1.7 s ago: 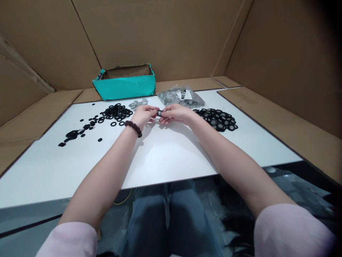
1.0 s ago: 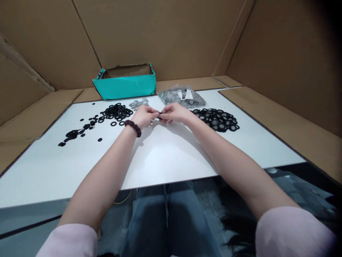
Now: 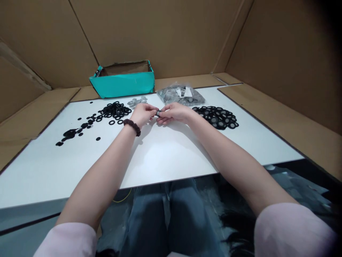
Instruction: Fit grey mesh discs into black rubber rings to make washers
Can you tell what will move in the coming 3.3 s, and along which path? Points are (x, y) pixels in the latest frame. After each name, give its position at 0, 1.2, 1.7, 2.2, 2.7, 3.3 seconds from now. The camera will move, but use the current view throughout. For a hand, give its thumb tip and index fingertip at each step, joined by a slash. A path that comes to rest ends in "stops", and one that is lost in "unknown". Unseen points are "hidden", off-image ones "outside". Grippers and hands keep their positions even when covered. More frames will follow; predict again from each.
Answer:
black rubber ring: (158, 114) (157, 108) (156, 106) (155, 107) (154, 107) (158, 111)
grey mesh disc: (158, 114) (157, 108) (156, 106) (156, 107) hidden hidden
left hand: (157, 112)/(159, 111) (157, 111)/(156, 106) (158, 106)/(156, 105) (158, 109)/(156, 110) (158, 109)/(157, 109) (162, 116)/(162, 115)
right hand: (154, 115)/(159, 115) (155, 108)/(158, 105) (155, 107)/(154, 103) (157, 108)/(154, 105) (156, 108)/(152, 105) (159, 111)/(154, 110)

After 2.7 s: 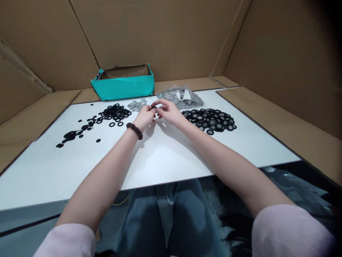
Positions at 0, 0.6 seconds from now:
left hand: (158, 112)/(157, 112) (162, 119)/(162, 118)

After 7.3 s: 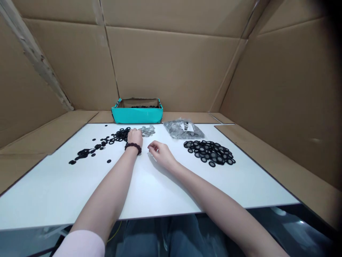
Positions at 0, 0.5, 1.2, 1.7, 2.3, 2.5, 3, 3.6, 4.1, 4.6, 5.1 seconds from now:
left hand: (140, 133)/(140, 134) (142, 128)/(144, 128) (156, 141)/(156, 143) (152, 143)/(156, 136) (153, 141)/(156, 139) (154, 141)/(157, 140) (154, 142)/(159, 140) (155, 144)/(161, 141) (157, 143)/(159, 143) stops
right hand: (150, 148)/(147, 150) (155, 147)/(153, 150) (157, 142)/(157, 146) (164, 138)/(164, 141) (155, 144)/(158, 148) (156, 144)/(158, 148) (155, 143)/(159, 148) (156, 144)/(161, 145) (156, 146)/(159, 145) (156, 148)/(160, 148) (158, 145)/(162, 145)

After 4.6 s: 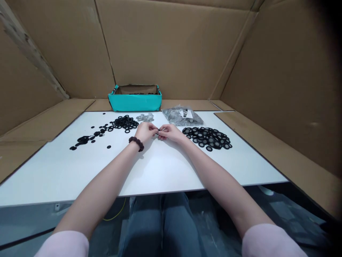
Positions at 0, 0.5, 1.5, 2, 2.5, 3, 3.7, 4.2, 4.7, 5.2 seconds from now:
right hand: (155, 134)/(159, 134) (157, 132)/(161, 132) (158, 130)/(161, 132) (159, 129)/(160, 132) (160, 127)/(164, 133) (159, 131)/(161, 135) (156, 127)/(163, 133) (157, 130)/(162, 134) stops

